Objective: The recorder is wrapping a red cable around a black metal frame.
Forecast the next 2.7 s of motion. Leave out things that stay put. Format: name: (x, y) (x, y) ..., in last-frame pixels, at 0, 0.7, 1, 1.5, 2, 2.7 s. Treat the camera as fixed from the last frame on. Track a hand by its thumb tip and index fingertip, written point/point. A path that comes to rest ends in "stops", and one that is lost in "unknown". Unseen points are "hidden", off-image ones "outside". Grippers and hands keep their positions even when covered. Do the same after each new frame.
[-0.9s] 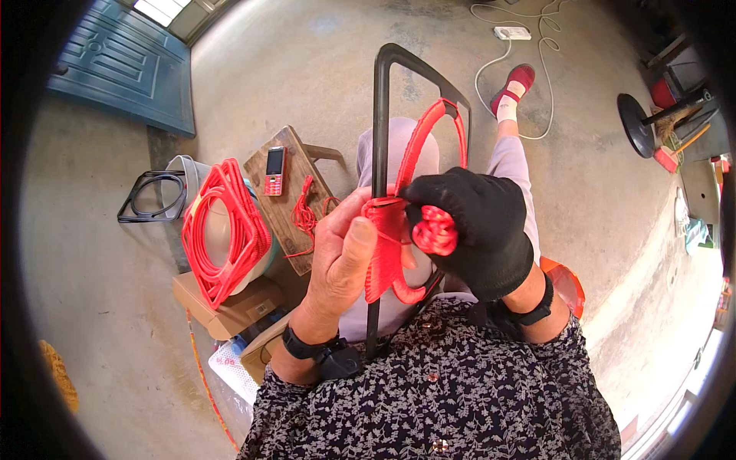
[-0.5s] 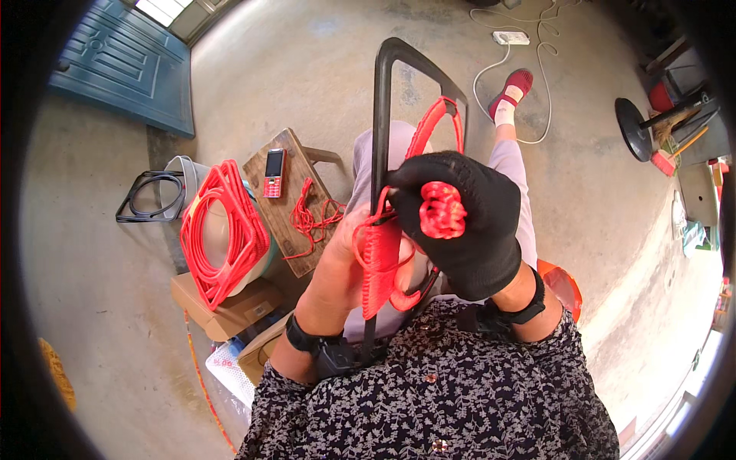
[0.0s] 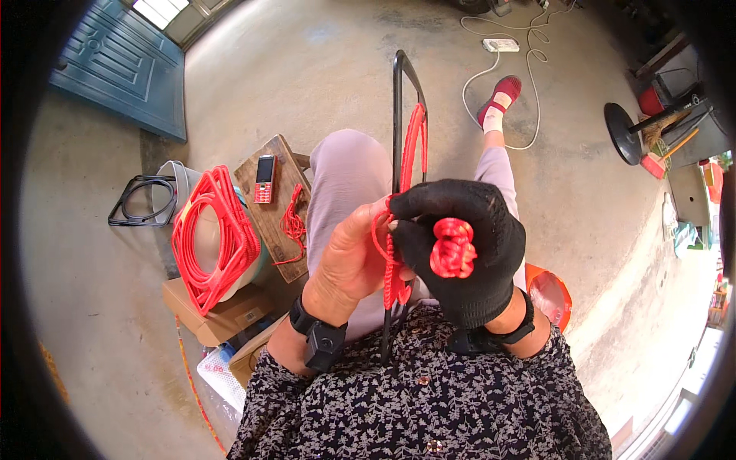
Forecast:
black metal frame with red-wrapped ring: (403, 190) (403, 198) (476, 162) (494, 136) (373, 197) (371, 201)
bundle of red cable: (453, 247) (521, 240) (552, 261) (598, 260) (515, 243) (519, 256)
left hand: (370, 198)/(408, 205) (380, 283)/(402, 281) (520, 226)/(504, 217) (553, 187)/(550, 172) (453, 201)/(450, 199) (470, 220)/(459, 210)
right hand: (402, 231)/(415, 207) (481, 236)/(477, 217) (517, 274)/(521, 214) (598, 244)/(571, 234) (496, 222)/(491, 220) (523, 224)/(524, 241)

